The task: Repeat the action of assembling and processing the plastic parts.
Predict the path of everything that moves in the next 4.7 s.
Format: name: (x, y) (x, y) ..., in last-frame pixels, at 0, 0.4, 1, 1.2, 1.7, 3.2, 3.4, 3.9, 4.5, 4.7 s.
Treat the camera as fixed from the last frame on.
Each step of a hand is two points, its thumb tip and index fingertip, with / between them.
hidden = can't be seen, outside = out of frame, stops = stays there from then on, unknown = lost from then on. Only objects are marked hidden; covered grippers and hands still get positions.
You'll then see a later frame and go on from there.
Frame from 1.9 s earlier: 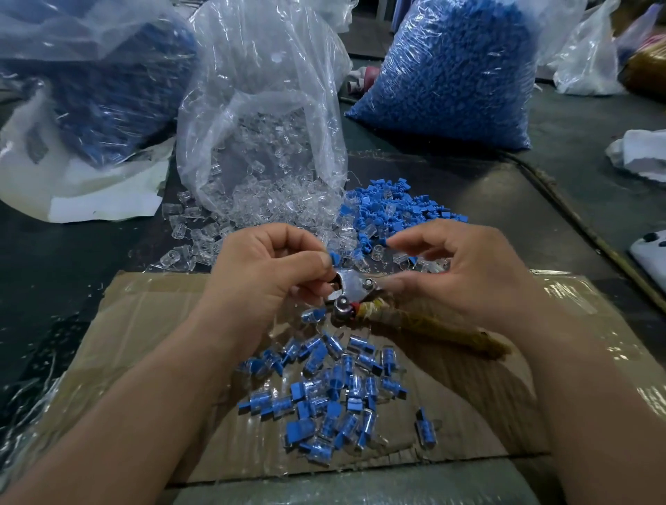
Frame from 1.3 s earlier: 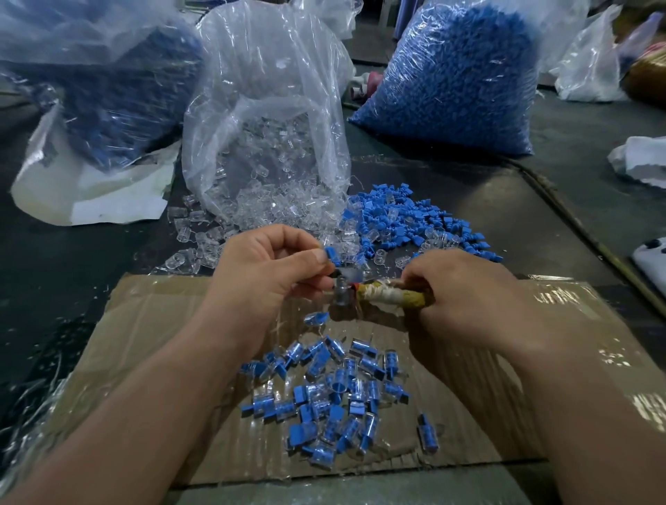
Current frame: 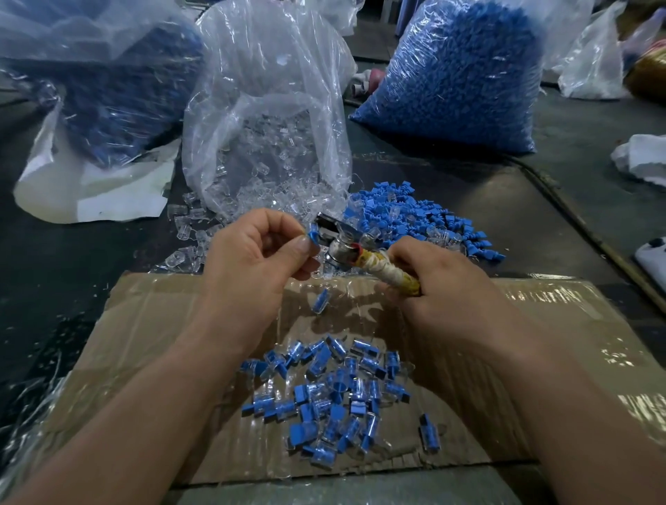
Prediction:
pliers with yellow taped handle: (370, 257) (370, 259) (380, 258) (386, 262) (395, 303) (376, 299) (376, 299) (386, 305) stops
blue and clear plastic part: (312, 235) (311, 236) (321, 237) (302, 223) hidden hidden hidden hidden hidden hidden
left hand: (309, 243)/(314, 239) (305, 244)/(310, 240) (318, 248)/(321, 244) (302, 232)/(304, 225) (380, 328)/(383, 320) (301, 249)/(316, 242) (307, 253)/(319, 249) (310, 257)/(320, 250) stops
right hand: (380, 285)/(384, 273) (372, 282)/(390, 281) (388, 286)/(382, 265) (403, 286)/(384, 263) (380, 342)/(376, 279) (385, 332)/(375, 275) (385, 330)/(375, 277) (384, 285)/(382, 270) (387, 250)/(384, 223) (387, 253)/(383, 235)

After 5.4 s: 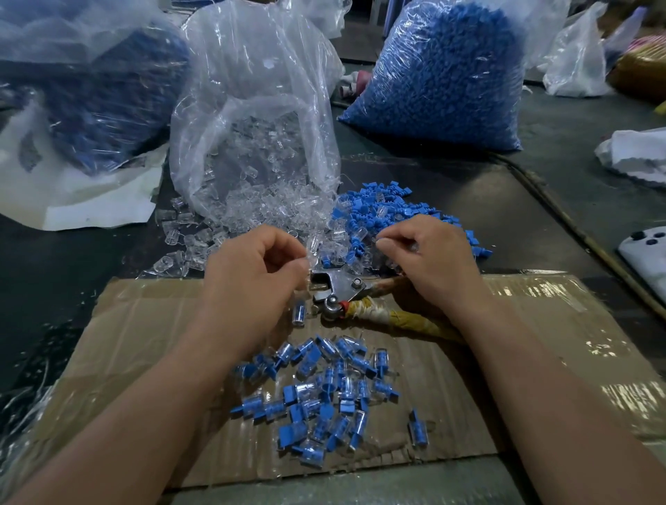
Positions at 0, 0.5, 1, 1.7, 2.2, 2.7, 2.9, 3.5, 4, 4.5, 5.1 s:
pliers with yellow taped handle: (375, 304) (375, 304) (375, 304) (375, 304) (375, 304) (375, 304) (375, 304) (369, 300) (372, 264) (359, 254) (352, 257)
small blue plastic insert: hidden (330, 260) (328, 262) (334, 277) (335, 279) (335, 280) (335, 280) (313, 251) (303, 241) (300, 236) (295, 236)
left hand: (304, 261)/(308, 259) (321, 265)/(318, 262) (326, 271)/(325, 263) (326, 289)/(335, 275) (327, 290)/(340, 276) (334, 291)/(333, 281) (333, 291)/(332, 282) (307, 265)/(308, 256) (299, 253)/(298, 243) (299, 246)/(298, 239) (292, 244)/(295, 240)
right hand: (376, 235)/(373, 232) (331, 257)/(328, 248) (325, 270)/(325, 253) (330, 284)/(324, 257) (332, 286)/(326, 261) (329, 287)/(323, 264) (325, 290)/(322, 267) (383, 354)/(369, 269) (393, 273)/(389, 265) (366, 276)/(360, 249) (362, 281)/(362, 271)

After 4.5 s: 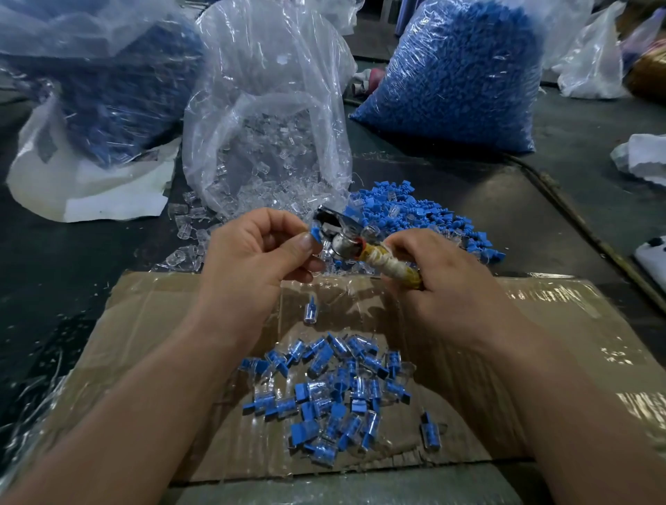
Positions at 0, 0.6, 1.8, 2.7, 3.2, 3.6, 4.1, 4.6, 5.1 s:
pliers with yellow taped handle: (373, 253) (366, 256) (364, 294) (367, 294) (382, 300) stops
small blue plastic insert: hidden hidden hidden hidden hidden hidden hidden (410, 256) (349, 255)
clear plastic shell: hidden hidden hidden hidden (303, 239) (328, 252) (319, 247) (320, 243) (336, 256)
left hand: (313, 243)/(313, 236) (306, 241)/(310, 237) (324, 253)/(326, 255) (280, 249)/(291, 232) (294, 239)/(306, 218) (329, 254)/(335, 235) (317, 250)/(328, 243) (320, 247)/(321, 239) (342, 268)/(345, 248)
right hand: (379, 276)/(373, 248) (375, 281)/(375, 270) (374, 325)/(365, 266) (376, 315)/(365, 267) (431, 224)/(428, 225) (412, 243)/(404, 254) (407, 255)/(398, 259) (415, 249)/(398, 241) (348, 260)/(355, 254)

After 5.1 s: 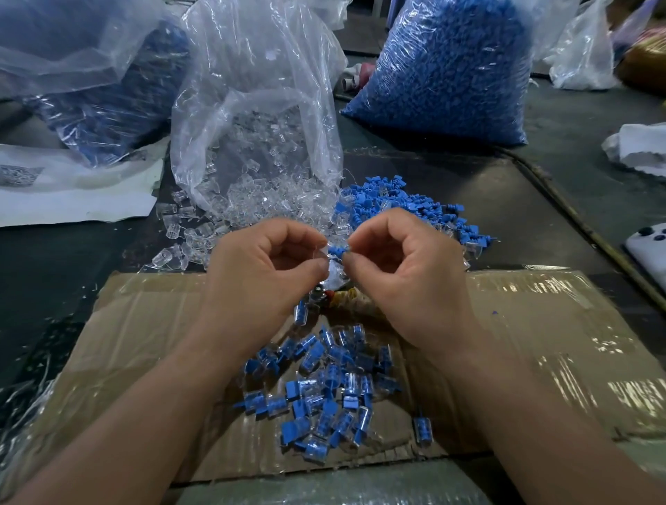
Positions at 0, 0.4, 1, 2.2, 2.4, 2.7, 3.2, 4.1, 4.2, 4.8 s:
pliers with yellow taped handle: (349, 295) (349, 295) (349, 295) (349, 295) (349, 295) (364, 294) (366, 280) (362, 254) stops
small blue plastic insert: (337, 251) (335, 256) (335, 264) (331, 262) (317, 248) (316, 245) (309, 238) (309, 234) stops
left hand: (331, 264)/(333, 244) (331, 265)/(337, 252) (333, 282)/(337, 266) (328, 279)/(330, 266) (310, 262)/(311, 253) (311, 260)/(314, 251) (303, 254)/(302, 242) (307, 249)/(309, 240) (308, 248)/(308, 242) (306, 243)/(308, 237)
right hand: (337, 256)/(343, 250) (324, 267)/(318, 229) (330, 270)/(325, 233) (329, 280)/(332, 233) (379, 302)/(373, 249) (363, 328)/(360, 257) (381, 282)/(379, 268) (360, 278)/(363, 259) (362, 277)/(368, 264) (365, 279)/(367, 267)

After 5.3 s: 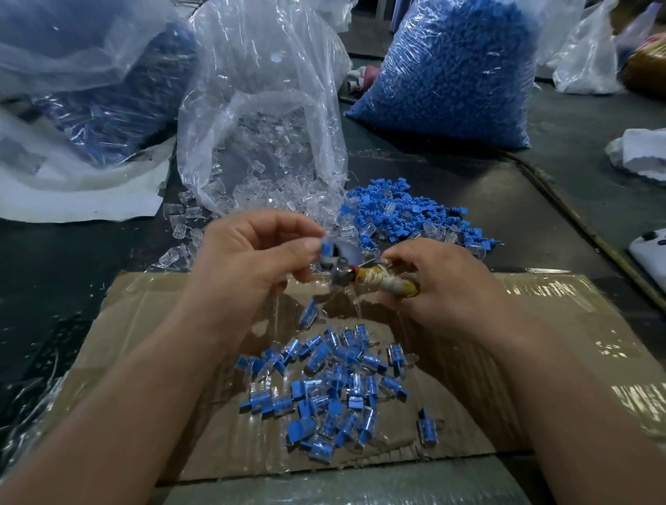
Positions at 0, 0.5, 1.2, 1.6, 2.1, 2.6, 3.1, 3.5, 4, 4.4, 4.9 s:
pliers with yellow taped handle: (373, 276) (370, 293) (369, 293) (364, 320) stops
small blue plastic insert: hidden hidden hidden hidden hidden hidden (345, 255) (339, 250) (346, 260) (350, 268) (350, 269)
clear plastic shell: hidden hidden hidden (286, 227) (316, 241) (315, 238) (323, 250) (328, 251) hidden hidden hidden
left hand: (320, 252)/(330, 244) (306, 242)/(302, 245) (262, 234)/(260, 234) (295, 241)/(286, 220) (315, 248)/(319, 238) (313, 236)/(311, 231) (316, 252)/(313, 245) (333, 258)/(339, 252) (346, 269)/(350, 255) (355, 283)/(344, 262) (348, 288)/(353, 272)
right hand: (366, 295)/(371, 266) (361, 336)/(364, 264) (372, 316)/(361, 261) (393, 237)/(394, 241) (394, 210)/(397, 210) (390, 225)/(398, 223) (347, 259)/(341, 243) (344, 252)/(338, 236) (342, 262)/(338, 251) (338, 288)/(337, 257) (344, 275)/(339, 236)

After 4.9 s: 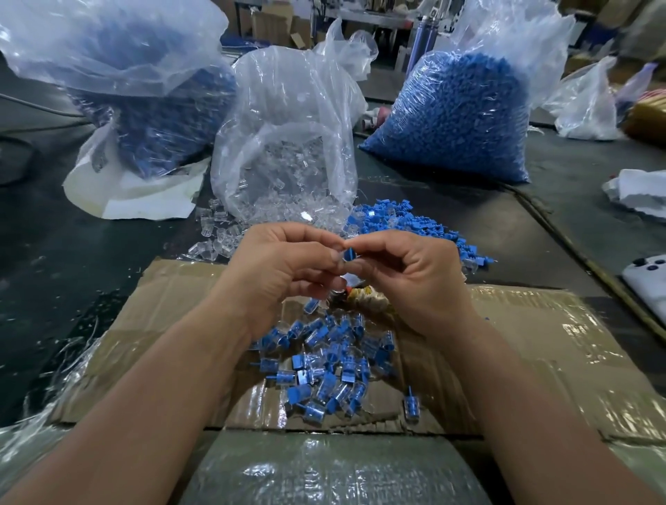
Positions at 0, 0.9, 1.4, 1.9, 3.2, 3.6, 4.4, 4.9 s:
pliers with yellow taped handle: (364, 294) (364, 294) (374, 286) (388, 231) (360, 247) (365, 288) (363, 294) (379, 299)
small blue plastic insert: (349, 254) (335, 243) (334, 244) (327, 234) (316, 225) (342, 248) hidden hidden
left hand: (346, 267)/(351, 256) (330, 253)/(330, 245) (332, 255)/(330, 247) (322, 240)/(324, 235) (312, 232)/(315, 228) (337, 250)/(341, 245) (294, 247)/(300, 223) (300, 227)/(303, 232)
right hand: (344, 262)/(341, 227) (387, 324)/(381, 271) (391, 295)/(391, 289) (394, 249)/(409, 262) (368, 267)/(372, 267) (365, 302)/(370, 288) (359, 330)/(364, 268) (416, 233)/(416, 241)

